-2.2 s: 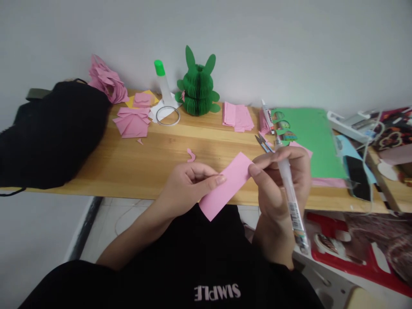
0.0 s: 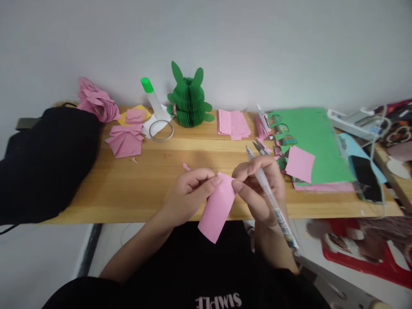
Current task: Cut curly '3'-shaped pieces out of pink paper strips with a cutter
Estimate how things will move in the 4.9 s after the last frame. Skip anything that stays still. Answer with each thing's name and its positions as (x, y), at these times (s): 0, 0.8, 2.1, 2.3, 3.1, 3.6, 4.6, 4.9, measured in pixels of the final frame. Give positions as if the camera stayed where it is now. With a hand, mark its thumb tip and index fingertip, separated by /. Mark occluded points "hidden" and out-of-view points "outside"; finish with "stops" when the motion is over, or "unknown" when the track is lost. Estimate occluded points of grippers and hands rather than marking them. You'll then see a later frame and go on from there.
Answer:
folded pink paper strip: (218, 208) (222, 206) (238, 189) (238, 196) (226, 199) (219, 205) (218, 210) (207, 209)
clear white pen: (272, 200) (278, 197) (299, 216) (297, 236) (280, 210) (263, 204) (263, 208) (274, 208)
left hand: (224, 177)/(211, 194) (231, 190)/(212, 207) (215, 175)/(218, 180) (231, 187)/(228, 186) (222, 192)/(220, 193) (220, 192)/(221, 196) (218, 198)/(218, 202) (203, 201)/(200, 204)
right hand: (232, 183)/(251, 176) (240, 180)/(259, 173) (272, 182)/(296, 187) (271, 193)/(295, 206) (237, 190)/(256, 177) (220, 196)/(238, 175) (222, 199)/(238, 182) (236, 200)/(251, 182)

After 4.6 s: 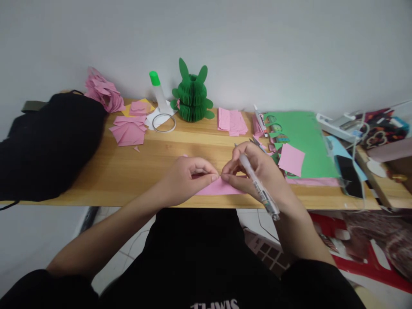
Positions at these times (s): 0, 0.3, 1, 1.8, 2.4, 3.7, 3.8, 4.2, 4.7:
folded pink paper strip: (218, 187) (207, 188) (212, 196) (220, 192) (218, 179) (212, 195) (216, 194) (215, 178) (213, 178)
clear white pen: (257, 183) (267, 185) (249, 192) (249, 177) (274, 168) (262, 214) (257, 217) (228, 186) (234, 196)
pink 3-shaped paper template: (188, 161) (188, 161) (188, 161) (188, 161) (188, 161) (188, 161) (188, 161) (190, 177) (204, 177)
left hand: (218, 177)/(217, 182) (204, 180)/(201, 185) (210, 186)/(209, 190) (214, 189)/(206, 196) (208, 180)/(209, 169) (212, 188)/(193, 203) (215, 183)/(199, 198) (193, 205)/(194, 188) (197, 189)/(206, 186)
right hand: (222, 177)/(237, 162) (234, 180)/(248, 165) (213, 185)/(231, 172) (219, 180)/(230, 165) (240, 154)/(249, 153) (225, 199)/(233, 186) (221, 203)/(234, 187) (215, 178)/(223, 174) (225, 185)/(224, 182)

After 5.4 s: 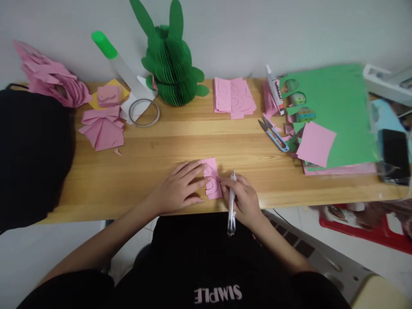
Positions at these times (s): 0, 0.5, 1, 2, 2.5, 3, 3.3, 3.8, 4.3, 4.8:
left hand: (203, 199)/(209, 181) (205, 203)/(210, 185) (204, 209)/(207, 191) (208, 204)/(211, 184) (204, 203)/(208, 186) (204, 205)/(208, 187) (206, 204)/(211, 180) (207, 201)/(212, 177) stops

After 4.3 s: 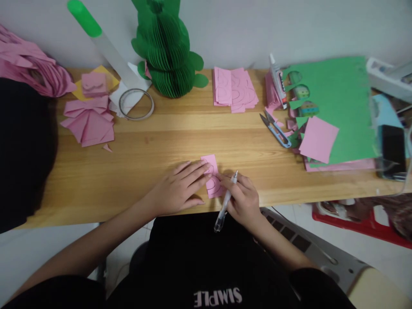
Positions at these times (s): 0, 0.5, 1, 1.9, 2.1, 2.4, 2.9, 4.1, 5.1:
clear white pen: (226, 201) (227, 201) (226, 199) (226, 198) (226, 198) (227, 196) (225, 198) (237, 185) (239, 178)
left hand: (206, 200)/(210, 176) (206, 200)/(210, 175) (204, 200)/(210, 184) (205, 198)/(211, 178) (206, 197)/(212, 177) (212, 188)/(211, 180) stops
right hand: (225, 188)/(214, 176) (225, 188)/(215, 174) (223, 187)/(214, 180) (220, 187)/(214, 182) (219, 186)/(213, 181) (220, 187)/(214, 182) (220, 186)/(215, 181) (217, 168)/(212, 160) (212, 169)/(214, 168)

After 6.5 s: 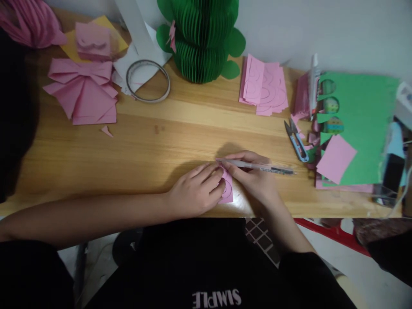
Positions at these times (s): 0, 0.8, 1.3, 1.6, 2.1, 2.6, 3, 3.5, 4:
clear white pen: (255, 167) (254, 167) (262, 176) (263, 180) (266, 187) (267, 195) stops
right hand: (222, 164)/(223, 160) (223, 164)/(223, 162) (228, 170)/(229, 169) (231, 173)/(230, 171) (234, 176)/(233, 176) (234, 183)/(234, 183) stops

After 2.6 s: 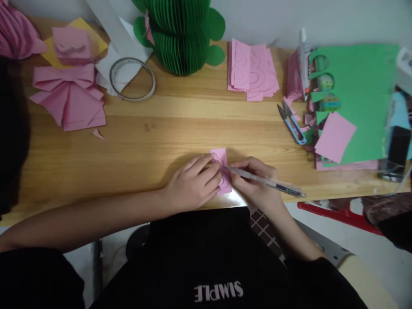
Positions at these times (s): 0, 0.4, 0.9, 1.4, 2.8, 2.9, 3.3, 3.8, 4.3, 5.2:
clear white pen: (264, 181) (263, 183) (263, 184) (263, 184) (263, 173) (263, 171) (261, 169) (261, 173) (262, 179) (265, 175)
right hand: (230, 173)/(231, 172) (228, 175)/(228, 175) (228, 176)/(228, 175) (229, 175)/(229, 175) (229, 167)/(229, 166) (228, 166)/(229, 164) (225, 163)/(226, 161) (227, 166)/(228, 164) (231, 169)/(230, 168) (228, 173)/(228, 172)

